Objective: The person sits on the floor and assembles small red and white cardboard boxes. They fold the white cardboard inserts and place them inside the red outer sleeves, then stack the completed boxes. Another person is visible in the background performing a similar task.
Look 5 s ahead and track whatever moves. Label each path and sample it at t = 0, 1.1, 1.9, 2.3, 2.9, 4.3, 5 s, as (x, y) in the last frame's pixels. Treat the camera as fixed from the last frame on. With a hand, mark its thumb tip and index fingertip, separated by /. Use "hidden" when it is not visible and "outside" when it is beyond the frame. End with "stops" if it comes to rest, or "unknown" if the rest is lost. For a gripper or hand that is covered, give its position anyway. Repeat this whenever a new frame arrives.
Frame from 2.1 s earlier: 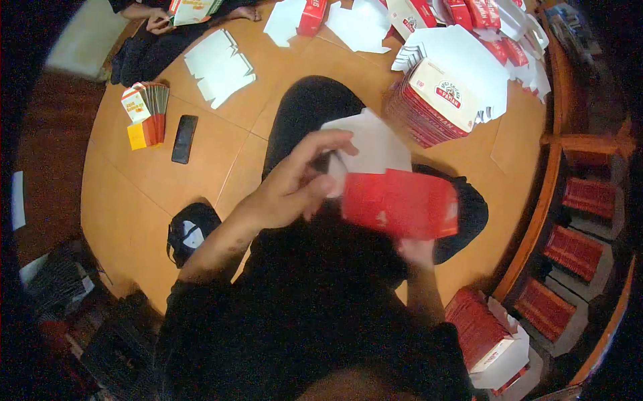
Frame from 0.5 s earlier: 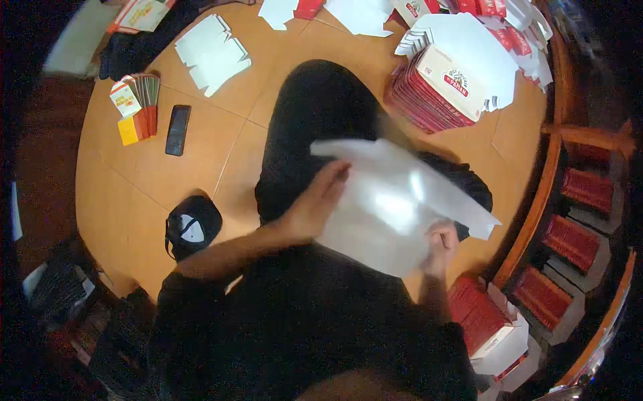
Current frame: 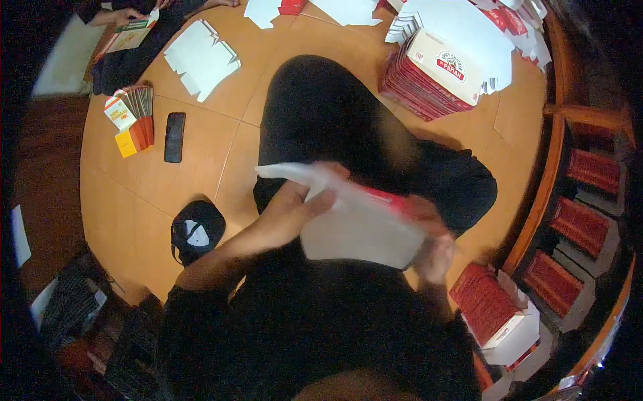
open red and white cardboard box: (360, 219) outside (362, 29) (357, 23) (357, 23) hidden hidden
stack of nested red and white boxes: (437, 72) (444, 66) (456, 98) (458, 90) (456, 45) (443, 56) (447, 68)
small closed cream and red box: (444, 64) (442, 73) (470, 116) (471, 100) (479, 63) (472, 71) (480, 81)
left hand: (333, 193)/(342, 177) outside (338, 37)/(331, 39) (431, 83)/(426, 82) (422, 20)/(417, 29) (399, 61)/(397, 55) (394, 80)/(404, 69)
right hand: (422, 233)/(409, 221) (478, 91)/(480, 96) (491, 121)/(490, 116) (505, 115)/(485, 108) (513, 95)/(485, 80) (499, 82)/(476, 72) (509, 96)/(487, 83)

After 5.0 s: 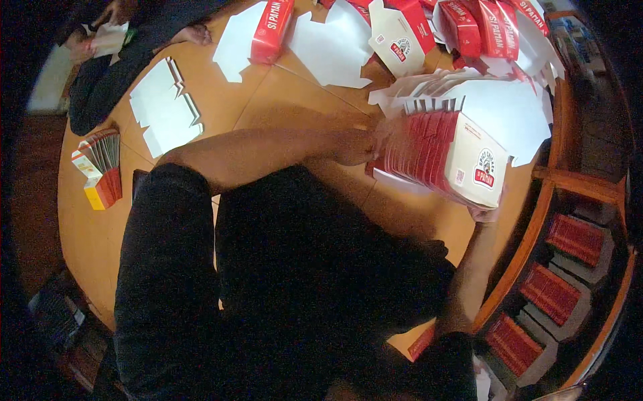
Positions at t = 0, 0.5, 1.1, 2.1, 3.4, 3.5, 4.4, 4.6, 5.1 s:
open red and white cardboard box: hidden hidden hidden hidden hidden hidden (424, 131) (433, 129) (380, 127)
stack of nested red and white boxes: (442, 145) (440, 145) (439, 153) (444, 163) (457, 167) (457, 168) (463, 186) (465, 188) (492, 180)
small closed cream and red box: (477, 165) (476, 168) (444, 172) (425, 146) (521, 220) (484, 228) (488, 251) stops
left hand: (378, 159)/(392, 143) (377, 158)/(385, 142) (401, 155)/(402, 130) (407, 196)/(407, 112) (416, 192)/(418, 118) (414, 192)/(416, 119) (401, 146)/(398, 147) (411, 144)/(406, 147) (334, 95)/(325, 102)
right hand: (506, 184)/(484, 166) (506, 183)/(485, 165) (489, 183)/(472, 170) (443, 201)/(444, 180) (515, 249)/(519, 250) (496, 235)/(500, 234) (472, 222)/(471, 208) (466, 227)/(469, 208) (487, 223)/(492, 199)

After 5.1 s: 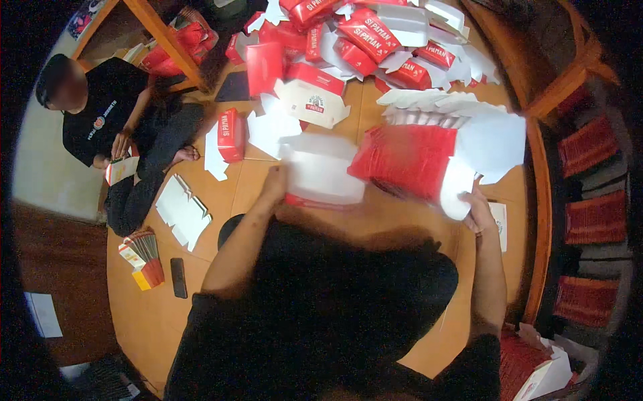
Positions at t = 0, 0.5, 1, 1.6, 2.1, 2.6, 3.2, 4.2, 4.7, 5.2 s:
open red and white cardboard box: (321, 170) (208, 184) (232, 188) (221, 232) (284, 170) (310, 189) (312, 198) (315, 177) (272, 218) (286, 213)
stack of nested red and white boxes: (427, 155) (359, 124) (363, 131) stops
left hand: (283, 164)/(284, 172) (173, 217)/(175, 208) (197, 232)/(199, 215) (148, 232)/(184, 213) (228, 175)/(248, 180) (256, 177)/(259, 176) (285, 199)/(276, 212) (333, 164)/(337, 170) (331, 198)/(337, 181) (254, 238)/(247, 232)
right hand: (458, 196)/(458, 173) (392, 128)/(392, 126) (388, 155)/(393, 147) (315, 223)/(319, 173) (360, 142)/(351, 122) (339, 171)/(338, 172) (332, 178)/(335, 176) (316, 212)/(351, 163) (345, 179)/(334, 177) (335, 179)/(320, 185)

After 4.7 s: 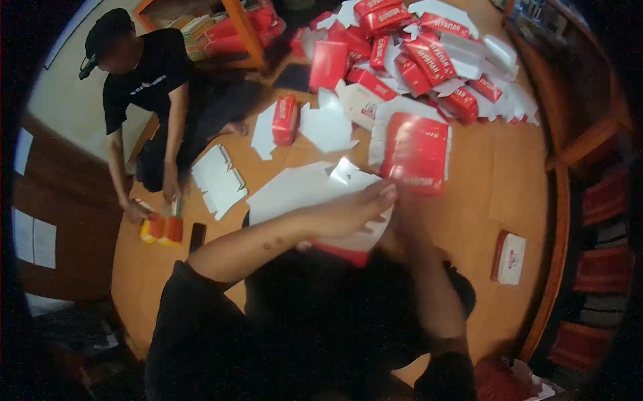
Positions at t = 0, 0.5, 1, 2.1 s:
open red and white cardboard box: (321, 206) (334, 204) (325, 211) (315, 185)
left hand: (391, 197)/(392, 185) (300, 220)/(295, 212) (313, 223)/(313, 218) (281, 215)/(284, 199)
right hand: (395, 186)/(384, 182) (383, 185)/(367, 187) (378, 194)/(359, 190) (389, 189)/(392, 175)

